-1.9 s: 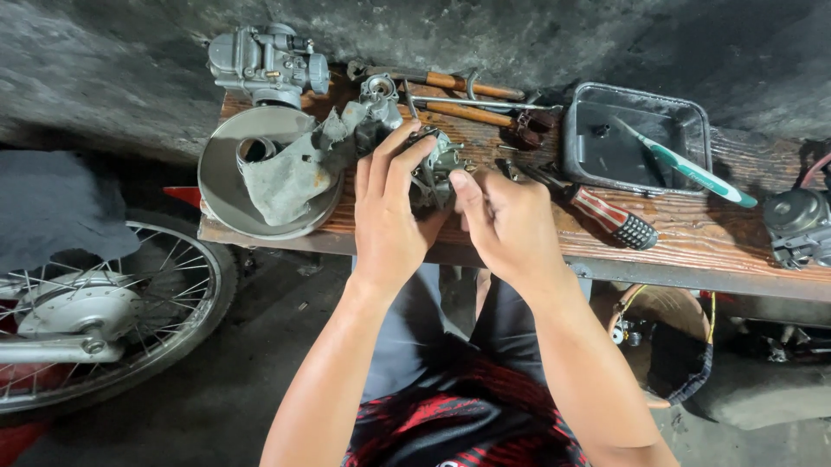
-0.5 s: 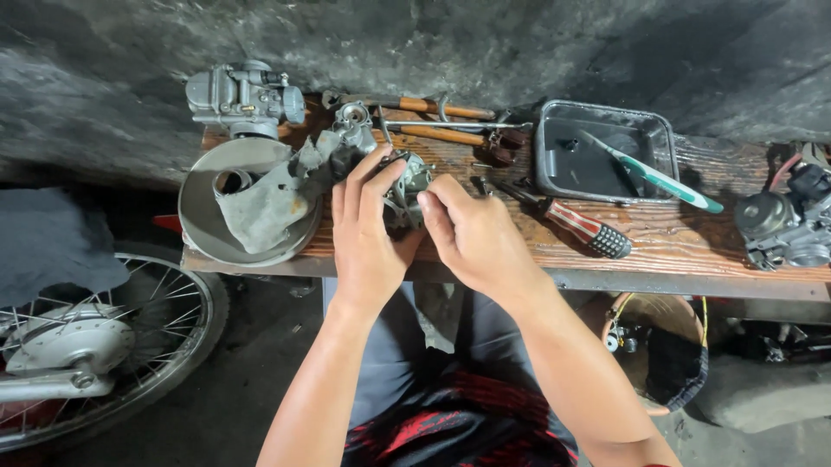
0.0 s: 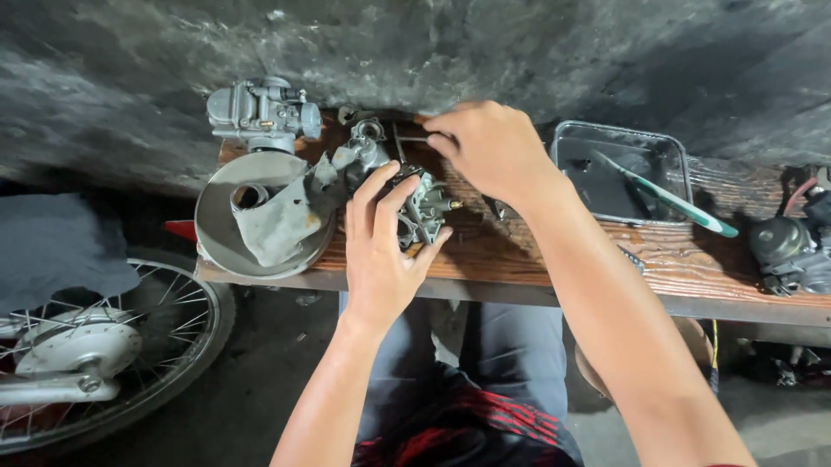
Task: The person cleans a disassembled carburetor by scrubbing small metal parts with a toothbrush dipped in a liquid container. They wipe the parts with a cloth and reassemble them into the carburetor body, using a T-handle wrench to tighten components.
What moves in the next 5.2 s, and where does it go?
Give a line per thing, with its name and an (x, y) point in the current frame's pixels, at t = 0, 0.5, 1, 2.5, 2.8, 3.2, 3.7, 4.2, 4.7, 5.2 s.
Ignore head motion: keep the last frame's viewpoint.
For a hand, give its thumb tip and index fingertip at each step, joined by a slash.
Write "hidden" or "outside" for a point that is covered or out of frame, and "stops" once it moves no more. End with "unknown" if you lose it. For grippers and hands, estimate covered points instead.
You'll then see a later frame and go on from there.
steel T-handle wrench: (418, 139) (416, 140) (474, 127) (569, 217) (568, 215) (561, 213) (560, 217) (563, 215) (564, 217) (575, 215)
left hand: (446, 227)/(415, 179) (446, 225)/(412, 178) (446, 229)/(415, 183) (440, 216)/(446, 193) stops
right hand: (436, 138)/(433, 132) (430, 138)/(427, 124) (434, 129)/(438, 137) (628, 215)/(621, 212) (627, 212)/(621, 211) (619, 211)/(613, 209) (620, 213)/(616, 210) (625, 211)/(619, 209) (622, 215)/(620, 208) (625, 216)/(626, 200)

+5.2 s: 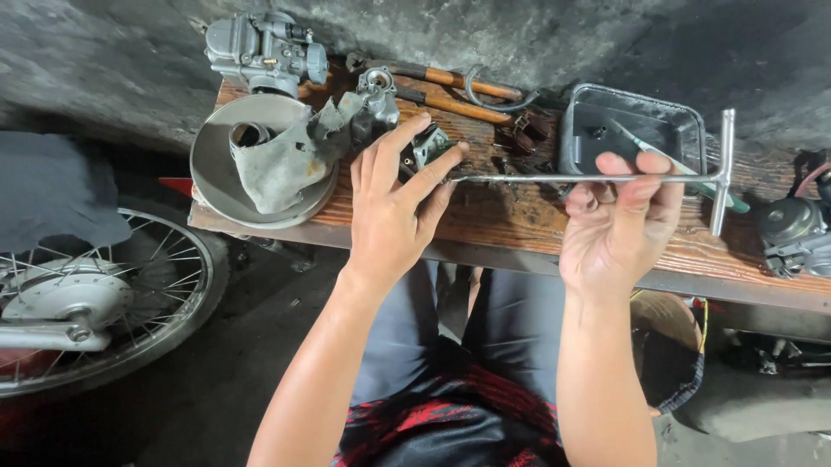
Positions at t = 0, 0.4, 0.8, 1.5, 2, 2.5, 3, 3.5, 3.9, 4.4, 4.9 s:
steel T-handle wrench: (591, 178) (594, 188) (590, 188) (590, 195) (589, 185) (587, 193) (585, 184) (582, 183) (585, 184) (590, 193) (592, 193)
right hand: (644, 180)/(645, 164) (636, 186)/(655, 186) (623, 185)/(634, 187) (618, 197)/(625, 207) (619, 190)/(618, 172) (610, 189)/(620, 193) (611, 182)/(612, 175) (610, 182)/(610, 172) (612, 182)/(605, 174) (601, 185)/(615, 216) (615, 186)/(782, 171)

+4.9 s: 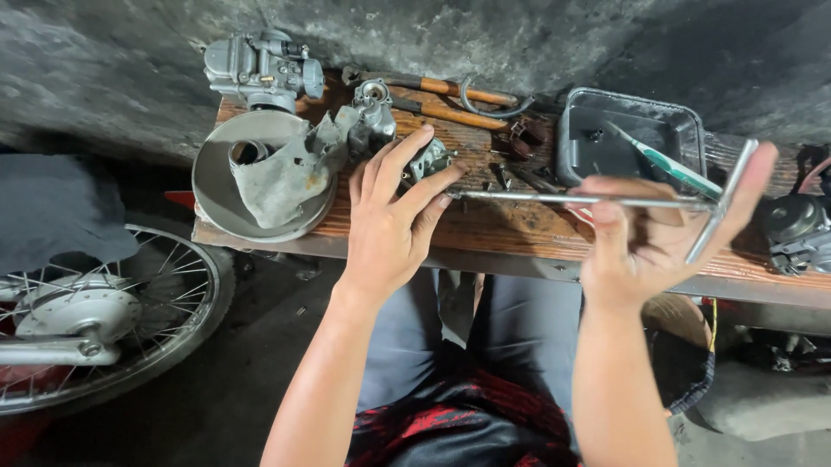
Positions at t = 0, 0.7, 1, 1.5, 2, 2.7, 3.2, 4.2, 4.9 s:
steel T-handle wrench: (587, 200) (573, 220) (572, 217) (572, 210) (570, 224) (571, 211) (576, 202) (576, 208) (580, 211)
right hand: (609, 192)/(775, 174) (614, 230)/(629, 220) (605, 224)/(613, 216) (611, 231)/(609, 210) (583, 225)/(593, 215) (612, 213)/(610, 204) (607, 209)/(607, 191) (613, 205)/(615, 200) (611, 214)/(613, 209)

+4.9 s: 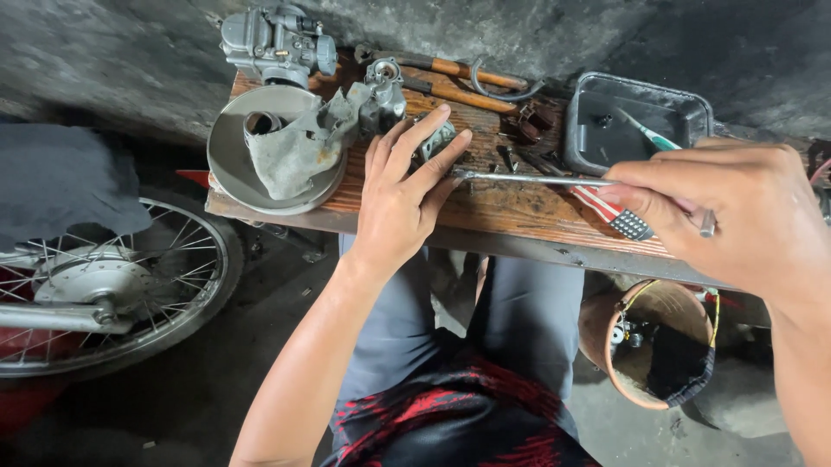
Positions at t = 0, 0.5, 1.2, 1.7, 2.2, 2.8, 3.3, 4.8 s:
steel T-handle wrench: (584, 182) (589, 181) (600, 164) (537, 55) (484, 51) (491, 68) (558, 79) (558, 79)
green and white toothbrush: (665, 144) (665, 144) (665, 144) (665, 144) (665, 144) (665, 144) (665, 144) (715, 126)
open metal carburetor body: (435, 143) (439, 146) (448, 135) (455, 137) (459, 127) (457, 125) (463, 114) (606, 95)
left hand: (449, 171)/(463, 137) (449, 171)/(465, 137) (459, 172)/(471, 141) (465, 173)/(455, 119) (464, 169)/(442, 112) (463, 171)/(437, 112) (467, 171)/(441, 111) (542, 89)/(526, 82)
right hand: (615, 189)/(617, 184) (614, 194)/(607, 183) (629, 176)/(619, 174) (572, 72)/(553, 58) (523, 62)/(510, 48) (537, 64)/(533, 36) (651, 70)/(659, 52) (718, 143)/(718, 127)

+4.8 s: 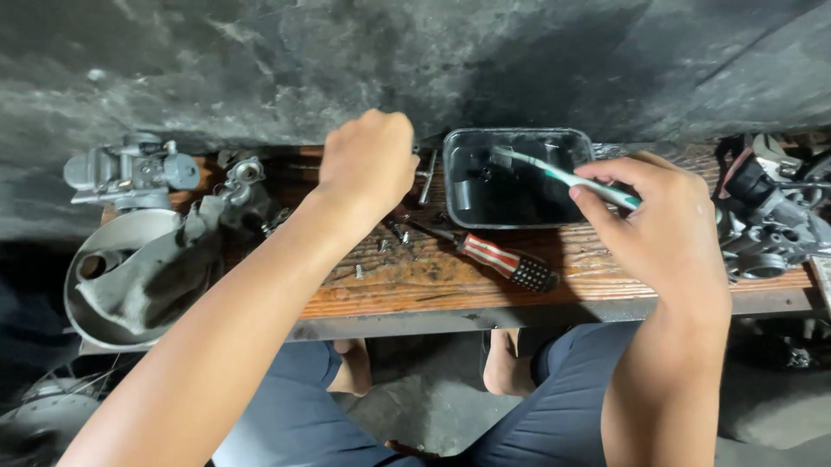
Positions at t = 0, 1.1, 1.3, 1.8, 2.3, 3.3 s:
green and white toothbrush: (566, 178) (601, 143) (610, 137) (606, 140) (611, 162) (624, 155)
left hand: (409, 161)/(392, 158) (497, 125)/(523, 138) (502, 125)/(529, 145) (507, 133)/(534, 123) (526, 153)/(529, 138) (446, 125)/(468, 118)
right hand: (581, 190)/(578, 173) (628, 170)/(636, 152) (626, 159)/(636, 146) (617, 159)/(631, 147) (624, 177)/(641, 165) (639, 168)/(650, 159)

